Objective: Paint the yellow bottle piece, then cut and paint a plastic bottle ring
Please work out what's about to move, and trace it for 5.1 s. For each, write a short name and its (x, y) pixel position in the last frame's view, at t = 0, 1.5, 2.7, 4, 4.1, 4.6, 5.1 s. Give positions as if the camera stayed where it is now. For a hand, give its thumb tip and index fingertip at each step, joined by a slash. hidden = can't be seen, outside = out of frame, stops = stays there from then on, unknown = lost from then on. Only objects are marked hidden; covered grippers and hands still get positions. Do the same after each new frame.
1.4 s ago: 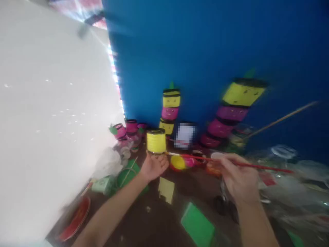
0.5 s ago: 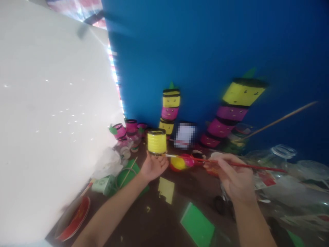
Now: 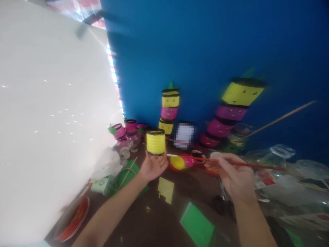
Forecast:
yellow bottle piece with black rims: (156, 143) (154, 146) (152, 148) (158, 141) (159, 138) (160, 132) (161, 134)
long red paintbrush: (226, 162) (227, 162) (217, 162) (234, 167) (239, 168) (233, 181) (230, 183)
left hand: (147, 147)/(161, 150) (149, 150)/(161, 153) (151, 155)/(160, 153) (151, 146)/(160, 144) (152, 145)/(158, 143) (158, 145)/(153, 137) (160, 148)/(152, 137)
right hand: (217, 158)/(217, 158) (219, 157)/(219, 158) (215, 161)/(212, 160) (238, 163)/(235, 164) (243, 163)/(240, 164) (221, 174)/(222, 176) (213, 173)/(213, 174)

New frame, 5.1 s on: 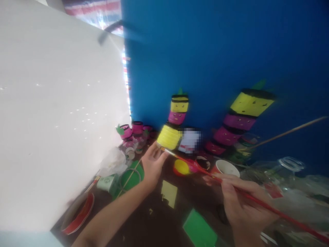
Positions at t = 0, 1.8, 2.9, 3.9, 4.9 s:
yellow bottle piece with black rims: (169, 137) (169, 135) (186, 168) (143, 138) (126, 160)
long red paintbrush: (239, 191) hidden (310, 179) (230, 158) (176, 161)
crumpled white tissue: (119, 158) (119, 158) (119, 158) hidden (149, 159)
left hand: (168, 151)/(160, 140) (166, 150)/(161, 139) (168, 168)/(186, 169) (129, 143)/(142, 138) (115, 172)/(132, 159)

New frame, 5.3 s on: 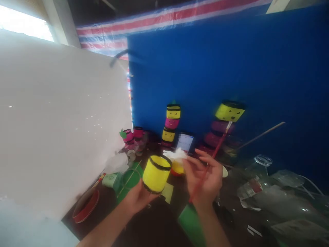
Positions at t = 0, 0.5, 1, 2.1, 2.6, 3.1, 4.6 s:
yellow bottle piece with black rims: (156, 174) (159, 178) (149, 170) (146, 172) (156, 178) (154, 178) (162, 182)
long red paintbrush: (211, 160) (201, 155) (188, 164) (192, 168) (185, 153) (184, 156) (198, 170)
crumpled white tissue: (175, 156) (175, 157) (166, 166) (170, 161) (164, 154) (163, 158) (172, 159)
left hand: (145, 176)/(152, 169) (146, 178)/(154, 174) (140, 171)/(150, 165) (139, 173)/(151, 172) (144, 178)/(154, 176) (143, 179)/(155, 177) (149, 213)/(157, 167)
right hand: (183, 160)/(199, 158) (178, 162)/(185, 161) (171, 165)/(178, 164) (174, 166)/(183, 164) (171, 161)/(172, 160) (170, 177)/(175, 164) (163, 196)/(189, 174)

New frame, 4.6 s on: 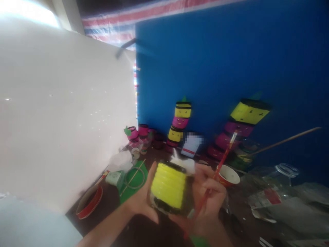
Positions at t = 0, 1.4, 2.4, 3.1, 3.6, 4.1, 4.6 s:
yellow bottle piece with black rims: (169, 187) (166, 167) hidden hidden (172, 176) stops
long red paintbrush: (213, 178) (226, 176) (253, 181) (250, 175) (264, 204) (246, 230) (240, 227)
crumpled white tissue: (182, 163) (166, 141) hidden hidden (167, 158) stops
left hand: (154, 220)/(163, 169) (165, 196)/(148, 141) unknown
right hand: (171, 203)/(202, 182) (202, 182)/(213, 169) (263, 175)/(258, 178) (245, 168)/(245, 170) (243, 191)/(232, 188) (219, 210)/(216, 211) (212, 207)/(209, 208)

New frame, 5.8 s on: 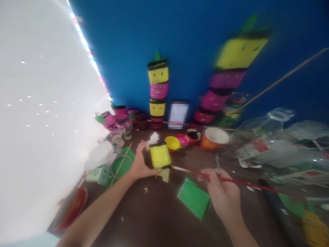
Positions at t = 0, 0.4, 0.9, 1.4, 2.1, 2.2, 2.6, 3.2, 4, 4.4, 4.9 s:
long red paintbrush: (236, 182) (239, 181) (235, 176) (233, 175) (234, 201) (234, 199) (234, 196) (233, 198) (226, 198) stops
left hand: (158, 169)/(145, 143) (158, 171)/(144, 144) (158, 173)/(144, 145) (158, 175)/(144, 146) (162, 165)/(151, 147) (161, 165)/(150, 147) (161, 166)/(151, 147) (161, 166)/(150, 147) (163, 166)/(153, 149) stops
right hand: (209, 171)/(206, 174) (212, 171)/(209, 174) (215, 168)/(214, 175) (211, 168)/(210, 173) (204, 185)/(202, 187) (203, 184)/(201, 186) (204, 182)/(203, 184) (206, 184)/(204, 185) (195, 181)/(193, 181) (195, 181)/(194, 180) (197, 182)/(194, 181)

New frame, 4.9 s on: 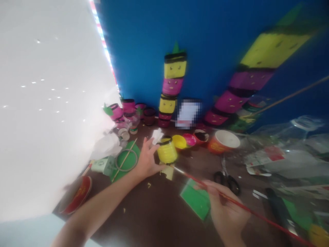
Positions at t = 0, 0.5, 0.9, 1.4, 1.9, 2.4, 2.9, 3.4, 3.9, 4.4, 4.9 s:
yellow bottle piece with black rims: (168, 151) (166, 151) (166, 149) (165, 149) (165, 149) (167, 151) (173, 158) (177, 165) (179, 167) (180, 167) (186, 166)
long red paintbrush: (236, 203) (234, 201) (210, 207) (208, 206) (203, 208) (215, 195) (215, 200) (214, 208) (226, 217) (234, 221) (238, 212)
crumpled white tissue: (157, 136) (156, 135) (154, 134) (154, 134) (154, 134) (157, 136) (162, 140) (162, 143) (163, 146) (165, 148) (168, 150)
left hand: (169, 164)/(160, 145) (168, 163)/(159, 145) (168, 161)/(159, 144) (168, 160)/(159, 144) (167, 160)/(159, 144) (168, 162)/(160, 147) (172, 170)/(163, 150) (181, 182)/(158, 156) (180, 181)/(160, 160) unknown
right hand: (206, 184)/(202, 182) (212, 185)/(208, 183) (195, 191)/(190, 190) (194, 192)/(189, 191) (192, 194)/(186, 192) (211, 196)/(205, 190) (189, 183)/(208, 166) (186, 187)/(205, 170) (186, 187)/(194, 176) (187, 186)/(195, 176) (193, 182)/(202, 170)

